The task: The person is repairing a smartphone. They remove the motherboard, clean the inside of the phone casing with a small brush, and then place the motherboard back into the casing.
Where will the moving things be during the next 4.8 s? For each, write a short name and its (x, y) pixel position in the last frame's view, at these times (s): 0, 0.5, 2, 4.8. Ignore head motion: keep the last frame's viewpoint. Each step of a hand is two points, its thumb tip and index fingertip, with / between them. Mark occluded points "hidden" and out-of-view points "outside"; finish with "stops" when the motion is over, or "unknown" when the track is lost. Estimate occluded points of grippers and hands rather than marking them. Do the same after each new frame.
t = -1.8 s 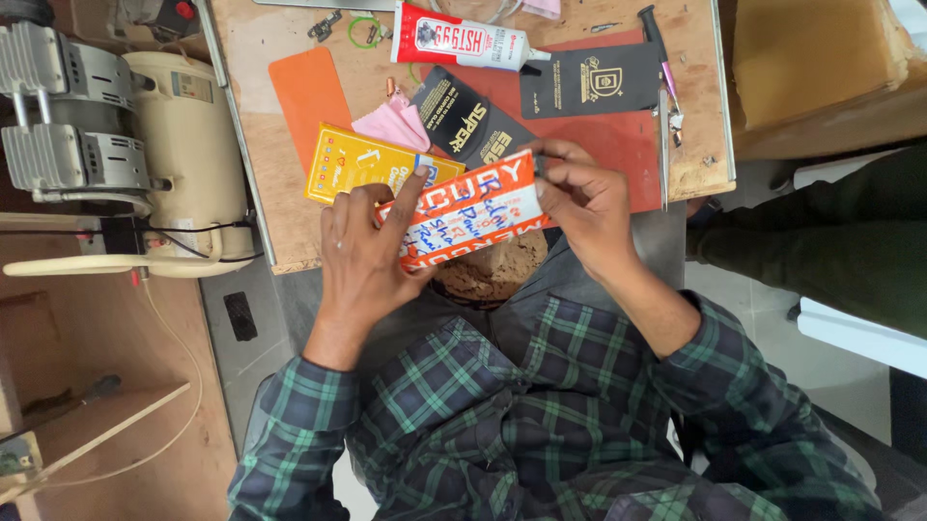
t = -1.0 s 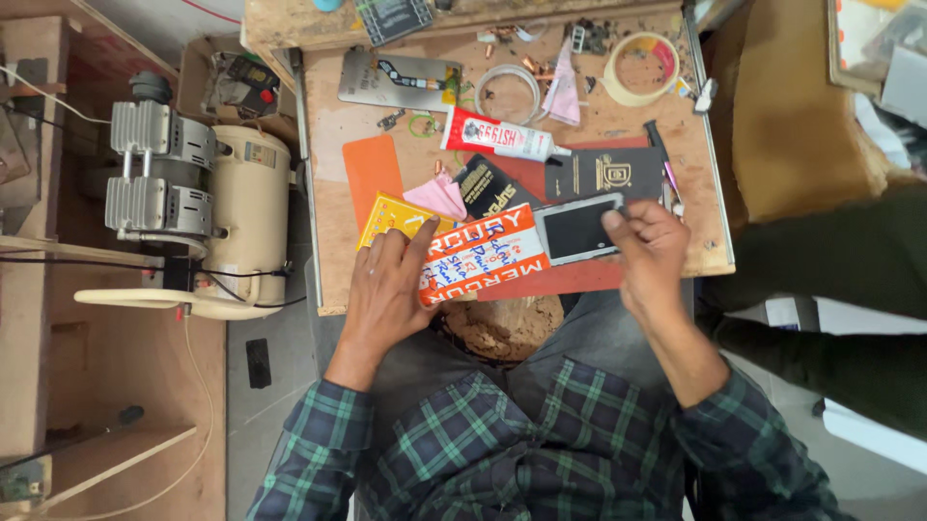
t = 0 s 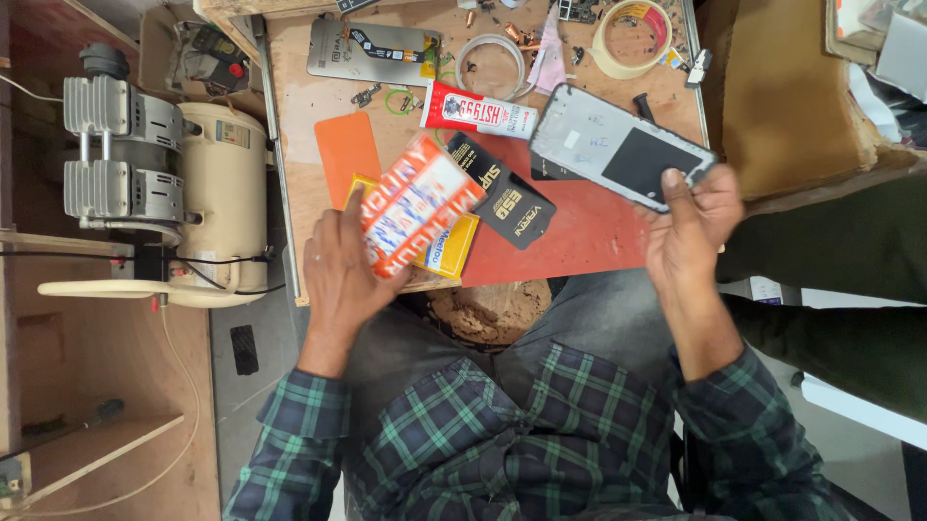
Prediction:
orange and white Mercury packet: (414, 205) (378, 184) (288, 131) (345, 168)
grey smartphone casing: (621, 148) (632, 172) (633, 174) (584, 243)
yellow Meetoo box: (435, 239) (435, 239) (343, 127) (268, 204)
left hand: (403, 266)/(353, 190) (382, 240)/(320, 182) (312, 165)/(262, 139) unknown
right hand: (674, 172)/(695, 183) (682, 154)/(699, 162) (694, 169)/(693, 167) (638, 217)/(642, 209)

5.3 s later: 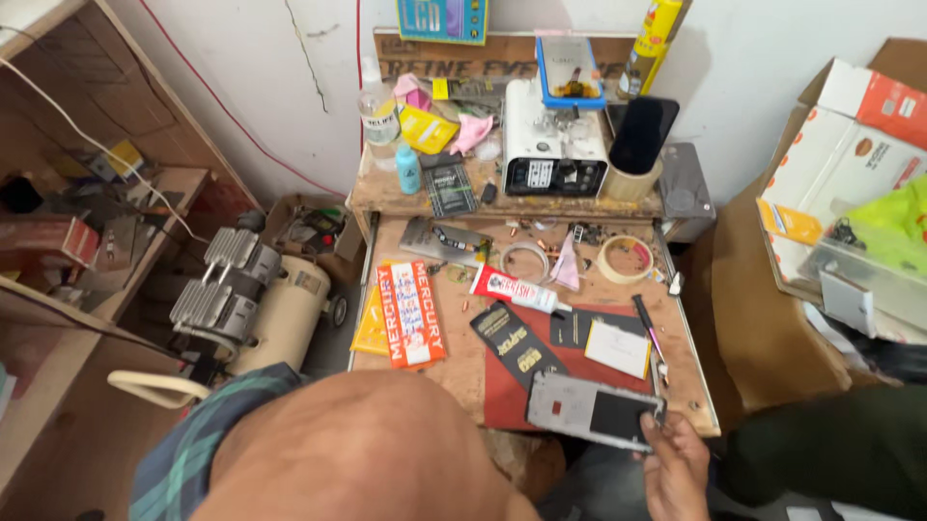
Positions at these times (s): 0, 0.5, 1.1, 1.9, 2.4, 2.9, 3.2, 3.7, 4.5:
grey smartphone casing: (595, 412) (603, 407) (479, 409) (431, 393) (424, 392) (441, 401) (443, 400) (448, 426) (437, 428)
green motherboard: hidden hidden hidden (456, 387) (452, 367) (449, 356) (451, 359) (440, 383) (434, 388)
black Super ESD card: (516, 347) (516, 347) (516, 347) (521, 345) (451, 315) stops
right hand: (643, 412)/(648, 407) (653, 414)/(668, 418) (565, 399)/(563, 372) (533, 371)/(557, 340) (475, 376)/(477, 328) (476, 359)/(479, 342) (476, 357)/(479, 348) (464, 371)/(471, 368) (455, 385)/(460, 373)

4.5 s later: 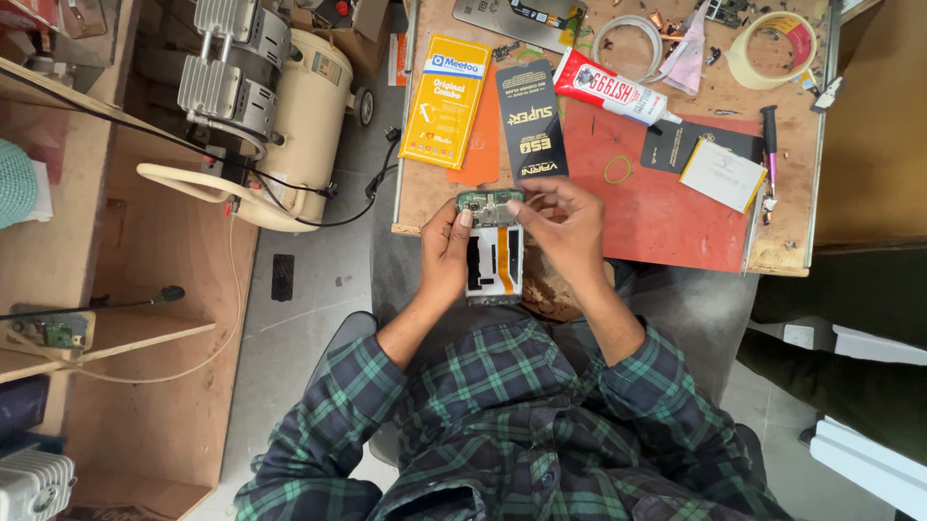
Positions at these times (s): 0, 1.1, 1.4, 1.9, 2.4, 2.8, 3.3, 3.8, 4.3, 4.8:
grey smartphone casing: (492, 247) (498, 256) (503, 251) (501, 276) (505, 274) (495, 275) (495, 274) (496, 276) (502, 278) (509, 276)
green motherboard: (491, 207) (499, 215) (509, 209) (504, 236) (510, 242) (494, 229) (495, 234) (501, 243) (506, 247) (512, 246)
left hand: (469, 212)/(486, 202) (461, 205)/(458, 208) (436, 194)/(437, 194) (506, 253)/(505, 239) (510, 253)/(502, 250) (496, 240)/(497, 235) (493, 236)/(495, 235) (502, 246)/(490, 253) (509, 251)/(495, 251) (511, 255)/(502, 248)
right hand: (515, 205)/(521, 192) (512, 217)/(514, 215) (523, 213)/(524, 210) (523, 239)/(525, 230) (517, 237)/(519, 227) (512, 239)/(507, 231) (509, 241)/(504, 234) (514, 241)/(511, 233) stops

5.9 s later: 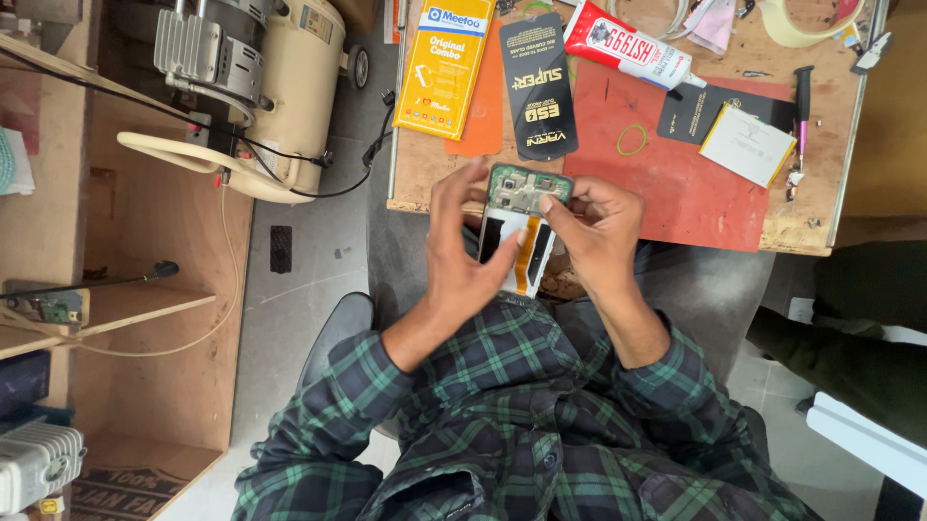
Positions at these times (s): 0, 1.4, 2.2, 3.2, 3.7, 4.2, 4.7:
grey smartphone casing: (520, 232) (502, 265) (506, 249) (496, 161) (473, 150) (484, 170) (488, 170)
white phone battery: (747, 145) (747, 145) (747, 145) (747, 145) (687, 158) (679, 167) (679, 167)
left hand: (521, 236)/(488, 175) (442, 254)/(542, 227) (448, 227)/(539, 216) (458, 133)/(525, 117) (440, 129)/(495, 116) (455, 150)/(509, 142) (458, 152)/(515, 147)
right hand: (545, 202)/(546, 197) (576, 231)/(556, 224) (582, 210)/(565, 204) (795, 113)/(810, 92) (646, 208)/(664, 167) (721, 193)/(729, 169) (777, 174)/(773, 146)

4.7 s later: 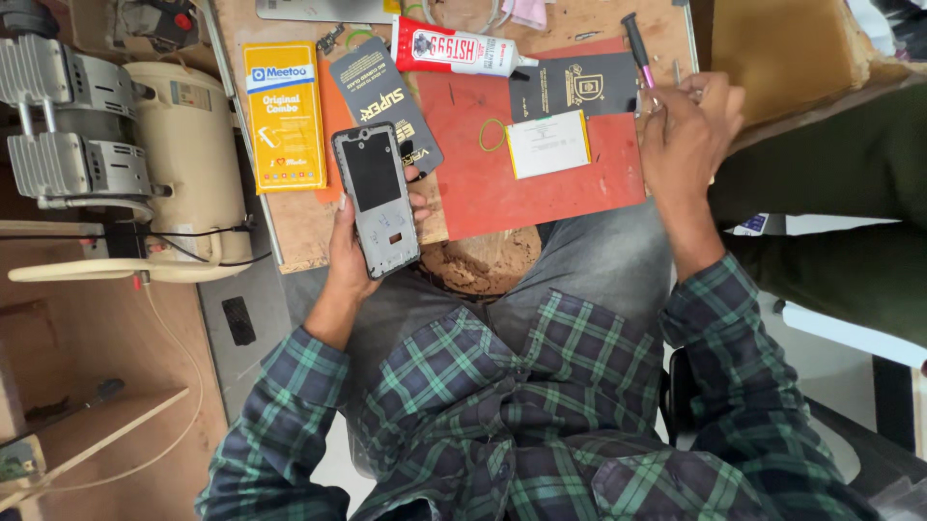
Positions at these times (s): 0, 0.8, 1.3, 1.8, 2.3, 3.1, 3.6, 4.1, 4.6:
grey smartphone casing: (377, 200) (379, 199) (381, 198) (380, 197) (390, 199) (458, 222) (473, 226) (472, 233) (475, 237)
green motherboard: hidden hidden hidden hidden hidden (480, 195) (500, 200) (490, 212) (487, 218)
pink and black screwdriver: (643, 62) (663, 57) stops
left hand: (337, 194)/(397, 168) (341, 195)/(400, 167) (342, 193)/(400, 163) (342, 194)/(400, 163) (341, 190)/(410, 163) (473, 259)/(432, 174) (489, 264)/(448, 194) (478, 248)/(467, 234) (477, 252)/(471, 239)
right hand: (651, 117)/(638, 92) (648, 114)/(646, 99) (654, 101)/(651, 95) (662, 86)/(669, 88) (610, 139)/(616, 129) (553, 193)/(538, 181) (531, 212)/(520, 208) (523, 220)/(513, 218) (517, 229)/(508, 226)

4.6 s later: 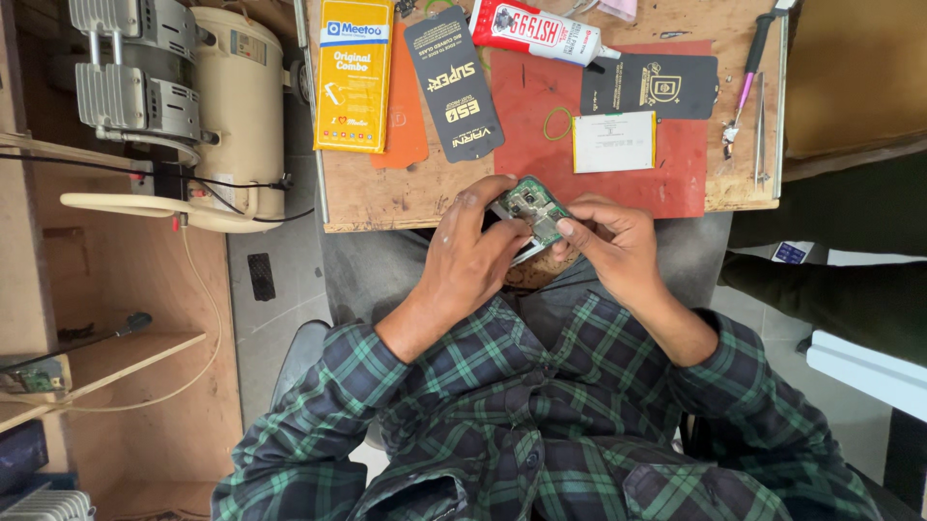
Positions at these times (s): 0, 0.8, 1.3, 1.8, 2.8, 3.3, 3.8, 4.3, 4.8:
grey smartphone casing: (521, 226) (521, 230) (508, 242) (522, 246) stops
left hand: (523, 241)/(521, 226) (522, 244)/(513, 221) (516, 236)/(502, 202) (529, 246)/(508, 218) (531, 249)/(512, 220) (529, 248)/(509, 220) stops
right hand: (565, 223)/(554, 219) (569, 219)/(558, 218) (579, 214)/(584, 205) (557, 225)/(560, 220) (560, 224)/(563, 222) (556, 228)/(559, 221) (558, 227)/(563, 212) (550, 229)/(556, 213) (545, 241)/(538, 227)

